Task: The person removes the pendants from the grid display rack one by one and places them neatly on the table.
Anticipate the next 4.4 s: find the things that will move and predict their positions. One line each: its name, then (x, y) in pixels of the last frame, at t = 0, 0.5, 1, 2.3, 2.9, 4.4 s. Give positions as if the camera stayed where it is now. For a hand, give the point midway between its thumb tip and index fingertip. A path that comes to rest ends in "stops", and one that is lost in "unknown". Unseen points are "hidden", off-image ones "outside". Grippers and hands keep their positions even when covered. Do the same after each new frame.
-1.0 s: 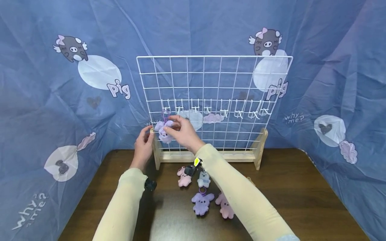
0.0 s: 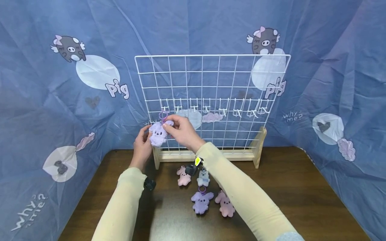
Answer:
light purple plush bunny pendant: (158, 135) (159, 141) (167, 157) (175, 193) (178, 202) (180, 203)
right hand: (163, 124) (164, 130) (170, 145) (178, 181) (181, 189) (204, 181)

